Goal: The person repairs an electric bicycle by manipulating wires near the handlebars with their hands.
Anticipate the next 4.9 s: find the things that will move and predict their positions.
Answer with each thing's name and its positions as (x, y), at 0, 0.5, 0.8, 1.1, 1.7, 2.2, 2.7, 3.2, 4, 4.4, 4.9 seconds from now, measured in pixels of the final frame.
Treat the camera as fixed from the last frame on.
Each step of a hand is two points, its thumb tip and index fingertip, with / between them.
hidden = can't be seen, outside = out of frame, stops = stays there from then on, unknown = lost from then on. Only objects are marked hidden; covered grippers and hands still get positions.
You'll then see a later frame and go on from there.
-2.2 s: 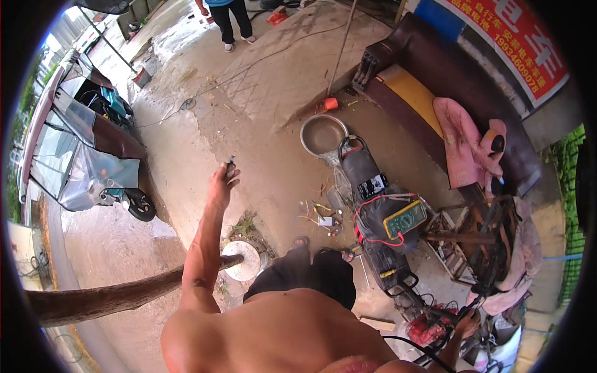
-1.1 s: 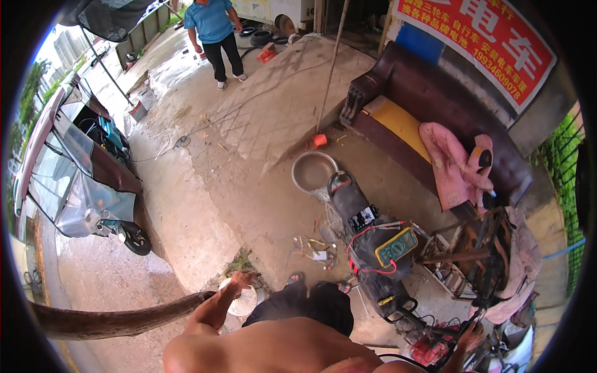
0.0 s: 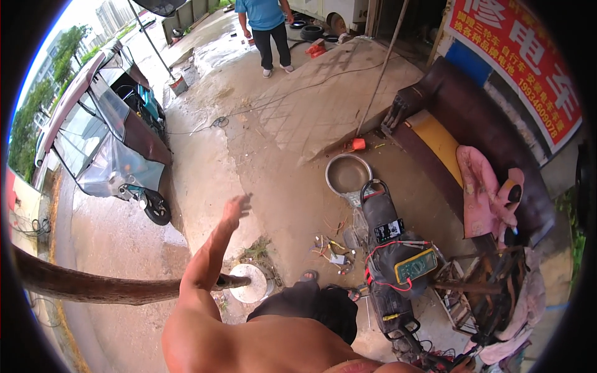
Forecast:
roll of black electrical tape: hidden hidden hidden hidden hidden (310, 290) (312, 296) (309, 288) outside outside outside
left hand: (244, 196)/(248, 197) (261, 274)/(262, 278) (264, 259)/(267, 261) (273, 268)/(277, 263) (283, 267)/(282, 269) (310, 285)/(304, 288) (313, 289)/(307, 293) (310, 282)/(304, 286) outside outside outside
right hand: (484, 337)/(488, 339) (481, 342)/(484, 345) (478, 348)/(480, 351) (474, 352)/(476, 355) (474, 361)/(477, 359) outside outside outside outside stops

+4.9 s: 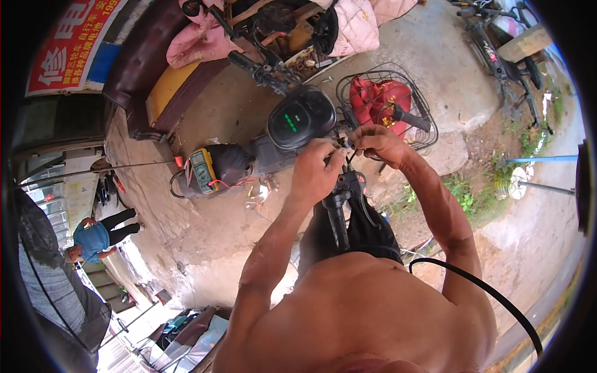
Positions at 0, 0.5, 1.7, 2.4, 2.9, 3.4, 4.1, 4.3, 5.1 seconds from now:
left hand: (340, 152)/(335, 147) (346, 169)/(342, 164) (337, 147)/(335, 147) (340, 146)/(336, 148) (347, 146)/(341, 147) (341, 153)/(340, 156) (330, 159)/(328, 160) (330, 152)/(328, 152) (332, 152)/(330, 152)
right hand: (357, 143)/(353, 143) (355, 154)/(354, 150) (356, 148)/(351, 137) (357, 146)/(352, 138) (360, 149)/(354, 138) (384, 211)/(381, 207) (418, 162)/(415, 161) (421, 150)/(418, 152) (355, 145)/(352, 148)

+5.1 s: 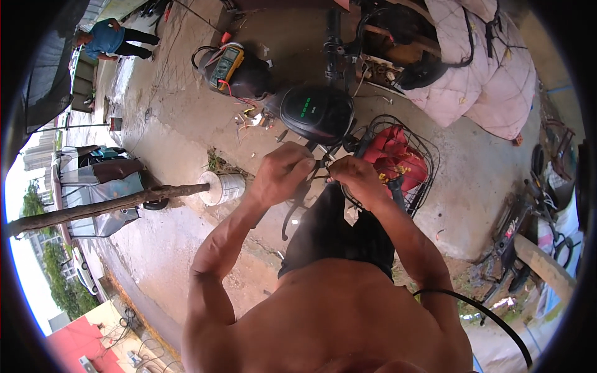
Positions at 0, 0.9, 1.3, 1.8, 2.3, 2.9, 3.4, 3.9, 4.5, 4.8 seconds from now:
roll of black electrical tape: (290, 168) (297, 171) (299, 168) (300, 170) (300, 171) stops

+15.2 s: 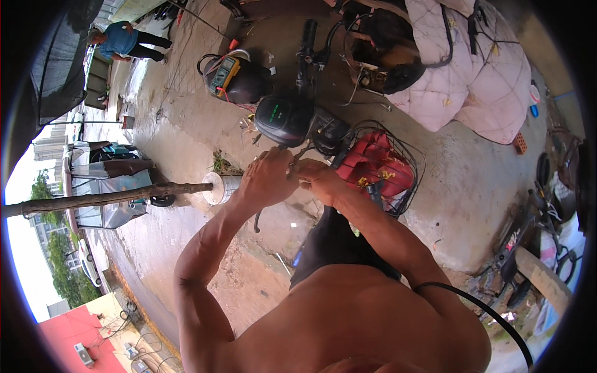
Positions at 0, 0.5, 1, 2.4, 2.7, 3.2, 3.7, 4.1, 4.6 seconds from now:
roll of black electrical tape: hidden hidden (271, 184) (257, 170) (244, 172) (241, 175) (239, 175) (239, 176) (235, 180)
thin black handlebar wires: (295, 163) (297, 163) (296, 164) (300, 166) (305, 165) (304, 170) (309, 177) stops
left hand: (294, 171)/(291, 163) (300, 183)/(288, 182) (284, 186)/(276, 181) (262, 173)/(259, 168) (241, 175)/(248, 168) (238, 179)/(247, 169) (238, 178)/(245, 169) (238, 178)/(244, 168) (227, 179)/(237, 168)
right hand: (296, 168)/(295, 168) (294, 172)/(294, 172) (307, 159)/(298, 163) (308, 164)/(307, 166) (311, 162)/(311, 162) (311, 165)/(308, 162) (318, 172)/(315, 169) stops

